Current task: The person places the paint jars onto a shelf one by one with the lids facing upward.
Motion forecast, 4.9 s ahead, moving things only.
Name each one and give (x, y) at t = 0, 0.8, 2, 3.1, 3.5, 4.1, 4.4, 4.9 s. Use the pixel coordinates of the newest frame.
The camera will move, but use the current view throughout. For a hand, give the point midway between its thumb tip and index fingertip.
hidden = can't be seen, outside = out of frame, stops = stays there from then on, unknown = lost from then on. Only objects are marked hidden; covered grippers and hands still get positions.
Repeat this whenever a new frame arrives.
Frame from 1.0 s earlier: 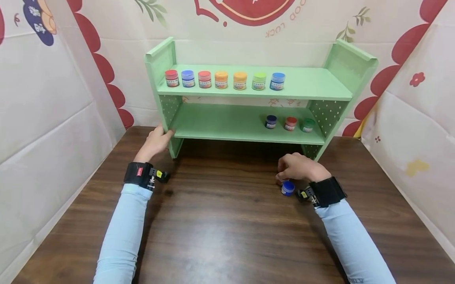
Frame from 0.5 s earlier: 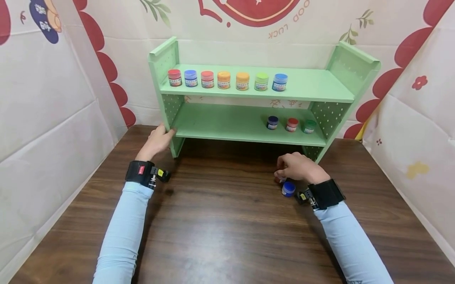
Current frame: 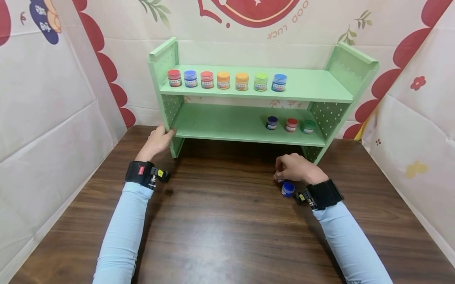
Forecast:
brown-lidded paint jar: (278, 177) (278, 173) (252, 121) stops
right hand: (283, 174) (284, 174) (258, 125) (259, 120) (259, 119) (256, 120) (255, 116) (271, 131)

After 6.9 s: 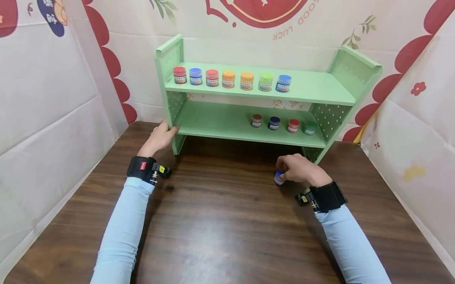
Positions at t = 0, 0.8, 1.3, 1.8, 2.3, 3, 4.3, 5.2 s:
blue-lidded paint jar: (280, 177) (280, 177) (279, 177) (278, 176) (278, 176) (275, 169) (239, 119) (240, 120)
right hand: (284, 173) (284, 175) (283, 176) (283, 175) (283, 172) (279, 167) (244, 120) (249, 117)

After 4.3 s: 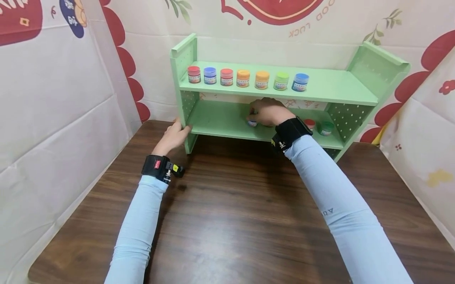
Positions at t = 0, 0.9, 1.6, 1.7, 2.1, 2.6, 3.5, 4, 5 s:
red-lidded paint jar: hidden hidden (335, 189) (335, 189) (335, 189) (333, 187) (325, 180) (325, 179) (317, 170)
right hand: (258, 120) (263, 116) (323, 159) (329, 162) (342, 179) (336, 180) (331, 178) (331, 178) (322, 169)

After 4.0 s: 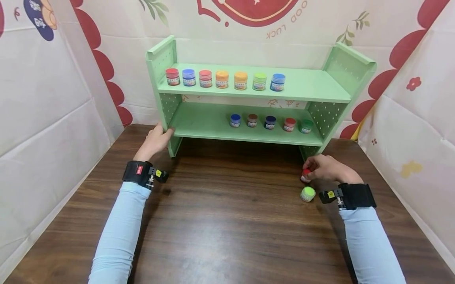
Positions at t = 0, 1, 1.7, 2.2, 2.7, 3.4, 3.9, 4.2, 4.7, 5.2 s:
red-lidded paint jar: (306, 176) (299, 168) (236, 130) (222, 117) stops
right hand: (312, 174) (304, 166) (241, 129) (225, 121) (224, 121) (243, 131) (296, 160) (307, 174) (310, 185) (310, 187)

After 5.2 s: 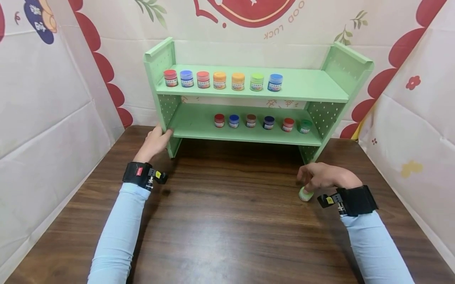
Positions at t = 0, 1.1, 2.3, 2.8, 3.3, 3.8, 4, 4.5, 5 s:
lime-green-lidded paint jar: (306, 193) (293, 183) (290, 180) (288, 179) (270, 168) (212, 120) (206, 116) (205, 119) (204, 119)
right hand: (309, 187) (295, 180) (294, 177) (292, 176) (275, 166) (215, 120) (208, 115) (206, 120) (203, 118)

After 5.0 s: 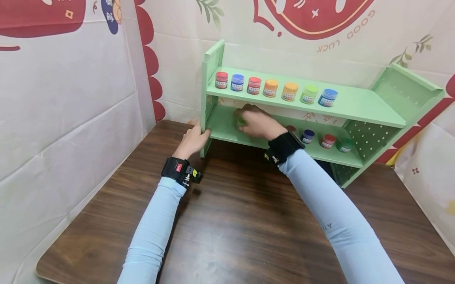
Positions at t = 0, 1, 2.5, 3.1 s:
right hand: (243, 122) (296, 173) (285, 192) (282, 195)

